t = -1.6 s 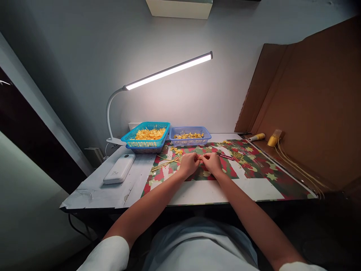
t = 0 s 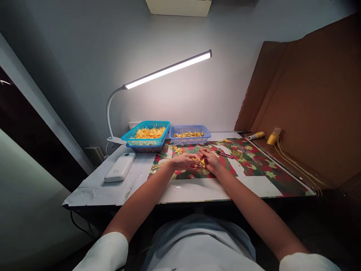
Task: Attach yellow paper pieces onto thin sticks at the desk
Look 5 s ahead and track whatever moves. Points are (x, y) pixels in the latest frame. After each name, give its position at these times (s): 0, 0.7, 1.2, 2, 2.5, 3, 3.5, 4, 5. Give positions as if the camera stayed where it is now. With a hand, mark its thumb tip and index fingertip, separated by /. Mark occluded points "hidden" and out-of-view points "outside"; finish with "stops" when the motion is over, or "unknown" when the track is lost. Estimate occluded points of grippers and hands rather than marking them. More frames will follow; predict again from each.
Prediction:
thin stick with yellow paper pieces: (202, 162) (199, 151) (198, 148) (199, 149) (199, 150) (199, 149) (200, 149) (200, 151) (198, 153)
left hand: (199, 162)/(199, 160) (198, 151)/(196, 152) (195, 148)/(193, 149) (197, 149)/(195, 150) (197, 150)/(195, 151) (198, 150)/(195, 151) (199, 150)/(197, 152) stops

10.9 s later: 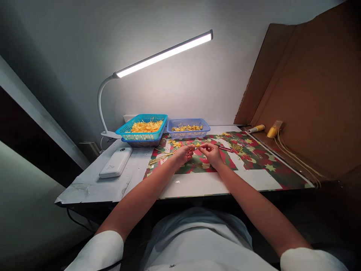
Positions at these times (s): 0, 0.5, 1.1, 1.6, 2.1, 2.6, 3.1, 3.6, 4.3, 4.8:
right hand: (199, 148)/(199, 149) (199, 147)/(200, 149) (199, 148)/(199, 149) (199, 147)/(200, 149) (200, 148)/(200, 149) (199, 146)/(200, 147) (197, 147)/(199, 150) (197, 148)/(196, 148) (200, 144)/(199, 146) (203, 141)/(203, 143)

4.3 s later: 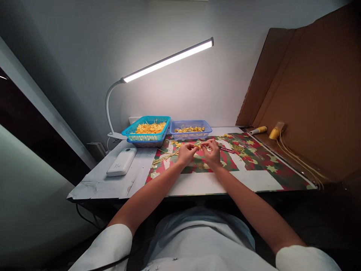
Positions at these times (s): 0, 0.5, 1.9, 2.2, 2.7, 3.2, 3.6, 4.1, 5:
right hand: (202, 145)/(201, 146) (205, 141)/(204, 144) (207, 143)/(206, 143) (210, 142)/(208, 142) (203, 150)/(202, 151) stops

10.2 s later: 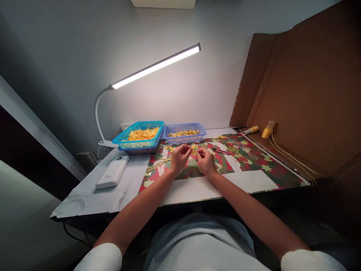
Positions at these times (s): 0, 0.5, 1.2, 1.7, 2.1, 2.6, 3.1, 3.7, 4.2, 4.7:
right hand: (196, 152)/(197, 155) (196, 152)/(196, 155) (196, 151)/(196, 154) (196, 152)/(196, 154) (194, 152)/(196, 154) (193, 152)/(195, 155) (195, 152)/(194, 153) (196, 151)/(196, 156) (202, 148)/(201, 152) (199, 149)/(198, 152)

